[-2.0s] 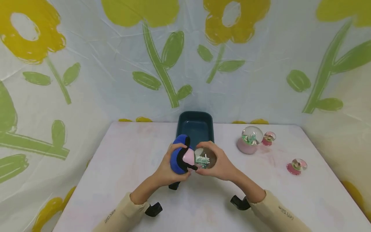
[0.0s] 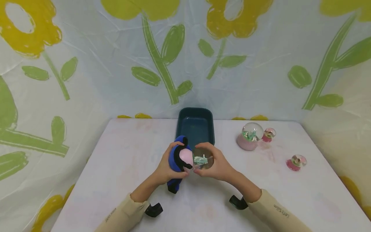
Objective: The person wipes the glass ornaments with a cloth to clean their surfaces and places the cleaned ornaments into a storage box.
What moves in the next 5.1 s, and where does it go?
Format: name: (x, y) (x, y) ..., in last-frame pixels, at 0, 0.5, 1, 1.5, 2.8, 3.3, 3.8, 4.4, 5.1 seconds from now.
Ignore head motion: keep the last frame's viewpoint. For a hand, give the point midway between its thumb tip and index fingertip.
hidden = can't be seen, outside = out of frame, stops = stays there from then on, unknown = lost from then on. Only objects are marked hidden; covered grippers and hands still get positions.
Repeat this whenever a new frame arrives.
large snow globe with pink base: (197, 158) (194, 157) (197, 158) (190, 156) (197, 157) (207, 147) (210, 127) (201, 116) (196, 112)
left hand: (192, 158) (190, 150) (193, 161) (186, 153) (191, 158) (188, 157) (185, 161) (184, 160) (185, 163)
right hand: (201, 160) (202, 165) (199, 159) (195, 158) (204, 152) (215, 141) (217, 120) (208, 108) (202, 105)

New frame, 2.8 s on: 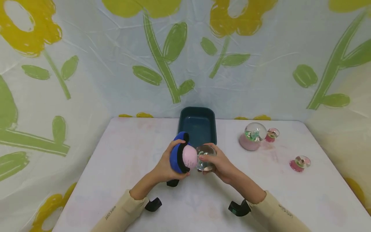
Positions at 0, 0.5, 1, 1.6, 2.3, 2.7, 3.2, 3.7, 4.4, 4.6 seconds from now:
large snow globe with pink base: (199, 158) (209, 148) (212, 128) (203, 116) (198, 112) (195, 112) (195, 114) stops
left hand: (193, 159) (190, 158) (187, 162) stops
right hand: (207, 153) (217, 142) (220, 120) (210, 108) (204, 105) (201, 106) (200, 107) (200, 109) stops

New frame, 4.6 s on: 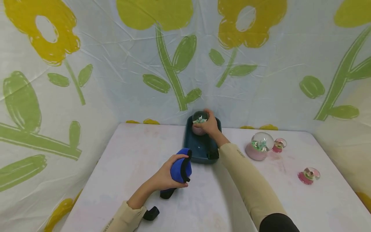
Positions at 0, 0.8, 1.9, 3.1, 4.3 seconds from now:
blue cloth with black trim: (180, 169) (182, 170) (184, 172) (188, 174) (187, 165)
large snow globe with pink base: (260, 146) (260, 146) (260, 146) (261, 145) (245, 144)
left hand: (193, 170) (195, 172) (197, 174) (201, 175) (200, 166)
right hand: (205, 117) (210, 109) (283, 130) (264, 143) (248, 142)

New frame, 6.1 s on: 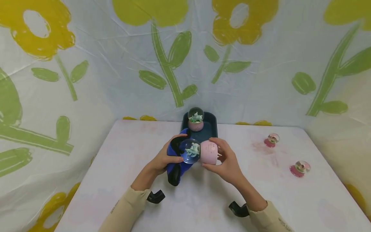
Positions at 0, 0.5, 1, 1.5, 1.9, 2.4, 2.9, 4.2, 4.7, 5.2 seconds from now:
blue cloth with black trim: (176, 159) (179, 159) (181, 150) (178, 157) (180, 160) (179, 157) (178, 158) (181, 159) (179, 160) (183, 162)
left hand: (192, 146) (194, 145) (197, 148) (194, 150) (196, 153) (195, 154) (193, 150) (197, 152) (197, 159) (194, 146)
right hand: (212, 152) (209, 157) (210, 151) (211, 159) (211, 165) (209, 160) (208, 162) (210, 163) (211, 157) (209, 158)

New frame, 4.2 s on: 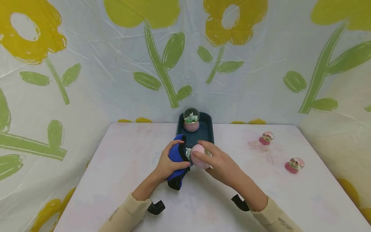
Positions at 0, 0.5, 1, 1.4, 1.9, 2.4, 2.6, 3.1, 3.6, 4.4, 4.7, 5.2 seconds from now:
right hand: (206, 161) (207, 156) (205, 157) (205, 160) (209, 154) (205, 153) (203, 161) (210, 157) (208, 159) (207, 155) stops

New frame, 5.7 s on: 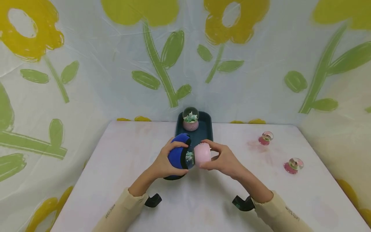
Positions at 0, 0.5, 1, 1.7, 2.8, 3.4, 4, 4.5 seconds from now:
blue cloth with black trim: (178, 155) (174, 161) (175, 157) (175, 159) (176, 156) (175, 166) stops
left hand: (194, 159) (192, 155) (191, 155) (190, 152) (191, 154) (191, 154) (192, 158) (190, 155)
right hand: (206, 155) (204, 167) (206, 158) (206, 155) (206, 154) (207, 165) (206, 164) (205, 162)

